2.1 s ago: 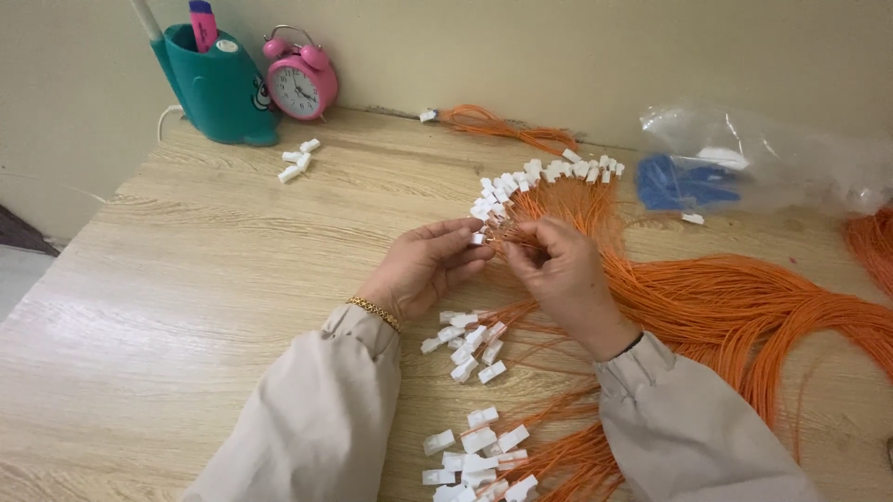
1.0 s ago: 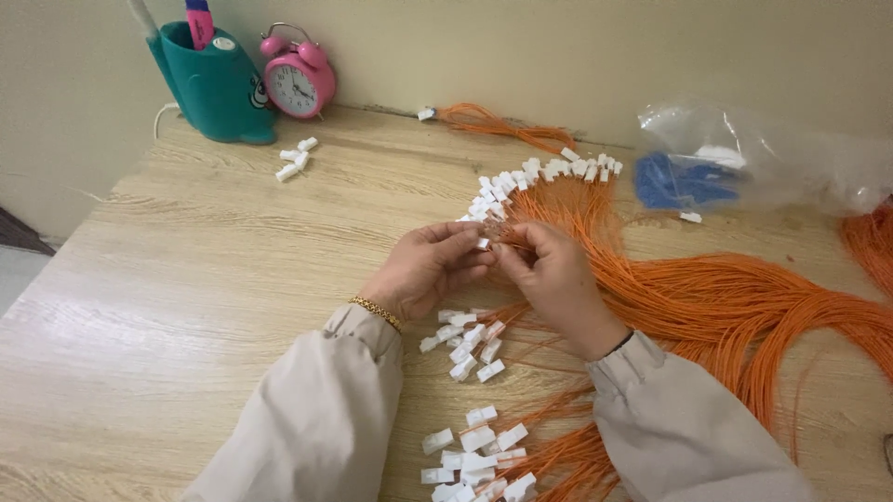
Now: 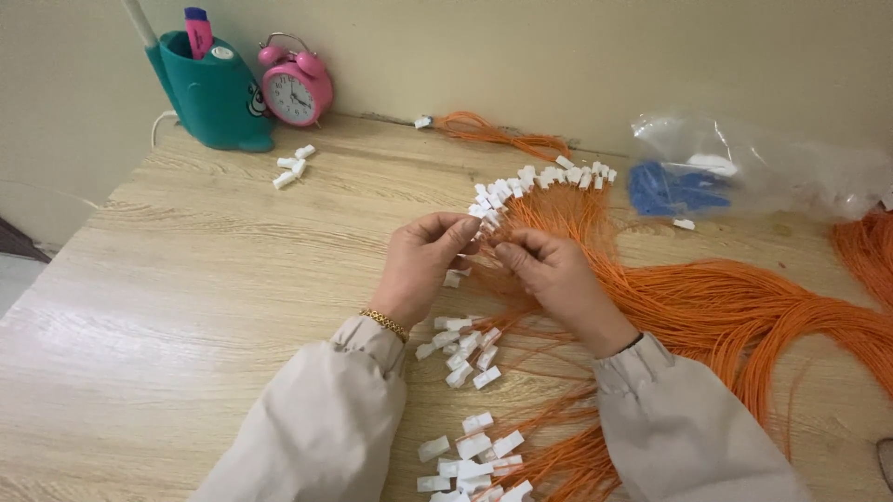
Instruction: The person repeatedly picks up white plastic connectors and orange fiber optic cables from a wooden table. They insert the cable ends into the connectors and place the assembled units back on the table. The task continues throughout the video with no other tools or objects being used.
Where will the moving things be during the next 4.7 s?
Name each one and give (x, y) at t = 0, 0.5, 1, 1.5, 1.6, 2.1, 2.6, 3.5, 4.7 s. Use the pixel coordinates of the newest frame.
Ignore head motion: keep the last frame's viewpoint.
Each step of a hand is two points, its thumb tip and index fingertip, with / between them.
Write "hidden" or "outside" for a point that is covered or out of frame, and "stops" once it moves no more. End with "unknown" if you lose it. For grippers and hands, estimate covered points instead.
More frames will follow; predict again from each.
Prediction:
white plastic connector: (453, 278) (458, 252) (457, 277) hidden hidden hidden hidden hidden hidden
white plastic connector: (444, 323) (444, 323) (461, 321) (466, 254) stops
left hand: (476, 223)/(478, 225) (474, 275)/(469, 253) (459, 336)/(458, 314) (456, 249)/(466, 242) (456, 244)/(468, 237) stops
right hand: (495, 239)/(488, 243) (503, 244)/(506, 247) (501, 247)/(500, 248) (500, 262)/(499, 255) (497, 260)/(498, 256) (496, 262)/(503, 258) (501, 258)/(506, 253) stops

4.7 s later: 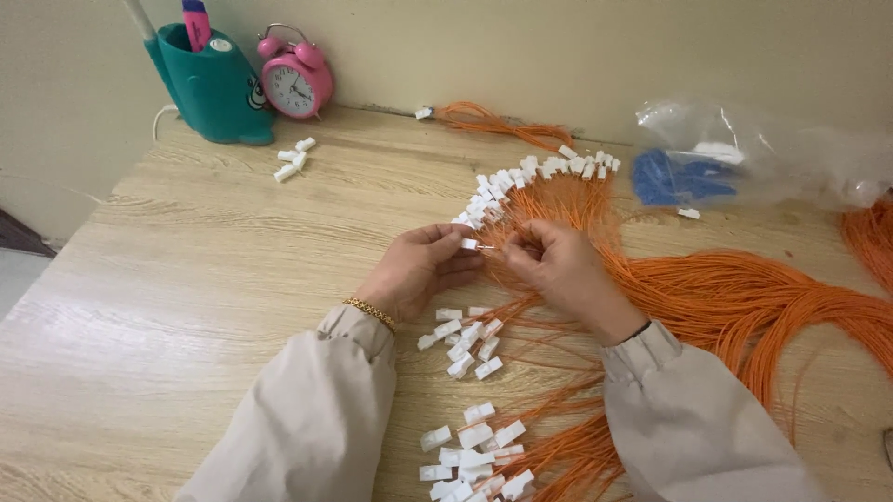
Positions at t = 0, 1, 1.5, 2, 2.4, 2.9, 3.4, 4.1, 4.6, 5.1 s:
white plastic connector: (469, 244) (475, 248) (476, 247) (465, 239) (467, 242) hidden hidden (452, 265) hidden hidden
white plastic connector: (448, 314) (448, 314) (448, 314) (448, 314) (448, 314) (448, 314) (448, 314) (452, 316) (454, 288) (459, 250)
small bunch of orange cables: (518, 244) (510, 248) (507, 247) (525, 227) (503, 245) (508, 234) (510, 235) (525, 230) (522, 232) (514, 242)
left hand: (460, 233)/(469, 232) (469, 237)/(476, 235) (472, 238)/(477, 234) (460, 235)/(462, 219) (471, 222)/(471, 222) (465, 216)/(471, 228) (479, 233)/(474, 239) (454, 332)/(457, 309) (448, 287)/(456, 283) (451, 257)/(454, 235)
right hand: (504, 253)/(507, 249) (491, 260)/(494, 255) (489, 255)/(490, 249) (519, 222)/(509, 228) (498, 248)/(492, 254) (511, 224)/(504, 238) (502, 238)/(500, 235) (507, 238)/(503, 236) (503, 240)/(501, 238) (500, 252)/(495, 251)

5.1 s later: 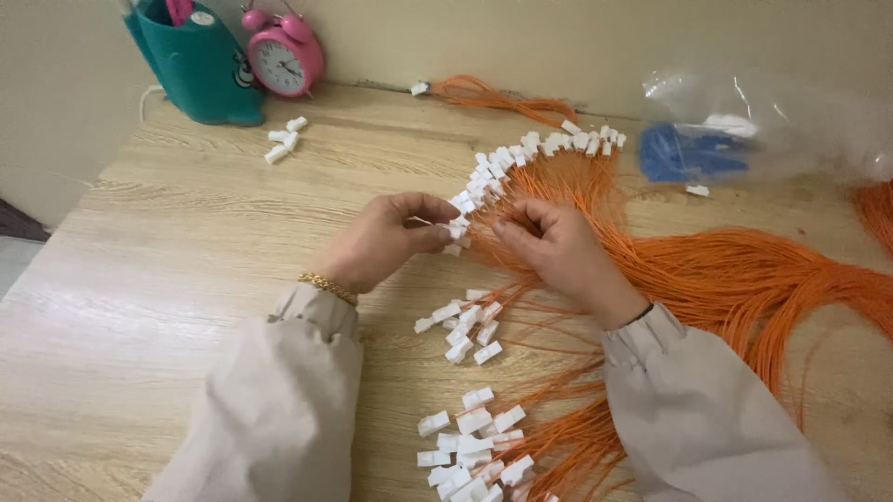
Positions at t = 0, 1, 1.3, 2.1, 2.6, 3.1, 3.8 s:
left hand: (449, 239)/(452, 215) (457, 234)/(460, 211) (455, 234)/(459, 209) (459, 232)/(462, 207) (461, 234)/(461, 209) (465, 236)/(466, 212) (468, 241)/(468, 219)

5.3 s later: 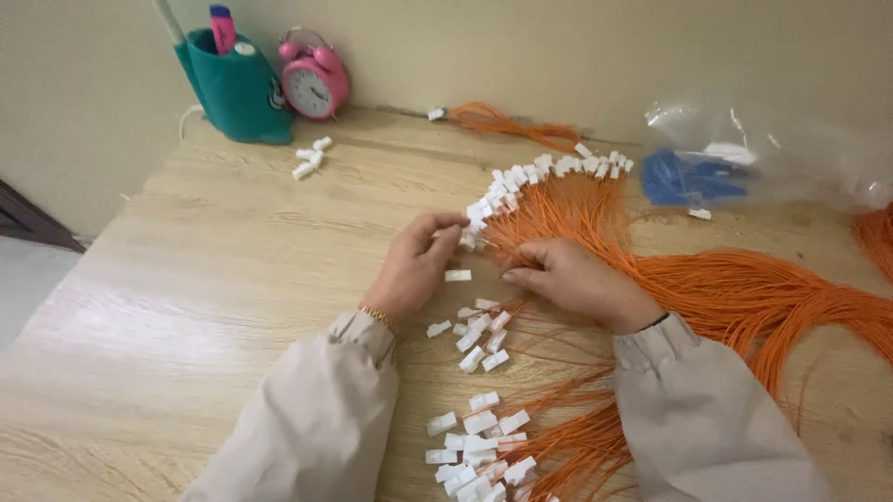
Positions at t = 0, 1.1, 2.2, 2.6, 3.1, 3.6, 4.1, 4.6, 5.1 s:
white plastic connector: (458, 275) hidden hidden (479, 247) (479, 248) (482, 250) (484, 250) (484, 251) (479, 244)
small bunch of orange cables: (512, 257) (511, 253) (513, 244) (522, 242) (526, 242) (523, 245) stops
left hand: (457, 229)/(467, 220) (501, 257)/(501, 254) (476, 241)/(488, 234) (469, 237)/(484, 227) (470, 235)/(481, 229) (478, 237)/(486, 234) (480, 237)/(488, 236) (480, 237)/(486, 239) (481, 243)/(482, 231)
right hand: (506, 283)/(503, 283) (514, 265)/(504, 269) (519, 246)/(521, 254) (512, 248)/(517, 254) (513, 252)/(514, 253) (506, 253)/(512, 253) (501, 254)/(504, 255) (495, 259)/(495, 252) (516, 221)/(508, 224)

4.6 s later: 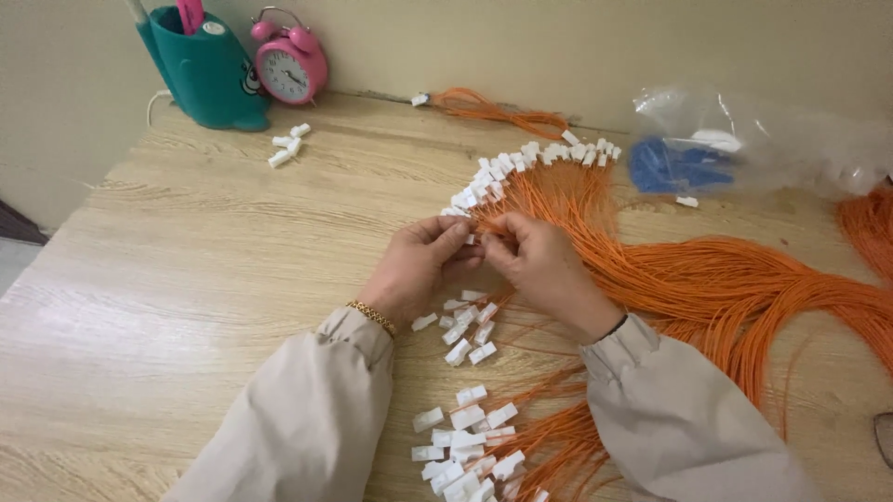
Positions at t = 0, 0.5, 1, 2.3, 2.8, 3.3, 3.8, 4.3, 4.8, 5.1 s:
small bunch of orange cables: (501, 234) (504, 231) (489, 274) (494, 231) (494, 230) (506, 229) stops
right hand: (480, 248)/(480, 241) (501, 208)/(493, 211) (490, 299)/(487, 294) (502, 234)/(496, 247) (492, 240)/(494, 240) (503, 236)/(506, 235) (506, 240)/(510, 237) (505, 234)/(509, 231) (503, 245)/(503, 237) (494, 249)/(494, 242)

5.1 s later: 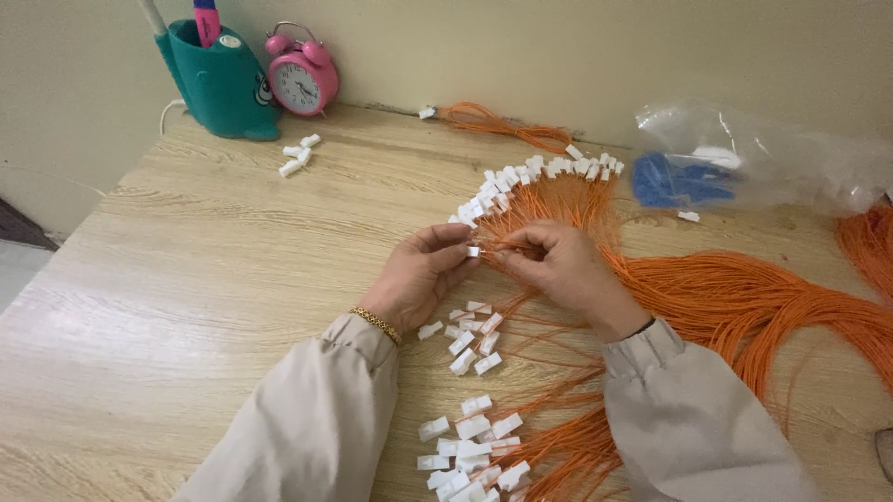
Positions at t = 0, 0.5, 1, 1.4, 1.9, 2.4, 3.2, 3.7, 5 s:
white plastic connector: (473, 251) (475, 252) (469, 249) (469, 248) (470, 246) (463, 252) (451, 263) (451, 263) hidden
white plastic connector: (430, 329) (430, 329) (430, 329) (430, 329) (430, 329) (430, 329) (438, 324) (433, 306) (459, 237)
small bunch of orange cables: (512, 247) (509, 245) (513, 227) (495, 245) (499, 238) (497, 237) (517, 229) (517, 222) (510, 236)
left hand: (466, 250)/(467, 232) (467, 251)/(468, 231) (469, 248)/(468, 236) (479, 238)/(473, 216) (468, 232)/(473, 224) (474, 235)/(468, 213) (435, 340)/(428, 324) (429, 312)/(429, 305) (457, 242)/(463, 224)
right hand: (499, 261)/(499, 253) (494, 260)/(492, 252) (517, 224)/(505, 230) (495, 254)/(488, 257) (499, 247)/(493, 251) (493, 245)/(491, 245) (509, 233)/(508, 233) (507, 228)/(503, 231) (503, 244)/(503, 235)

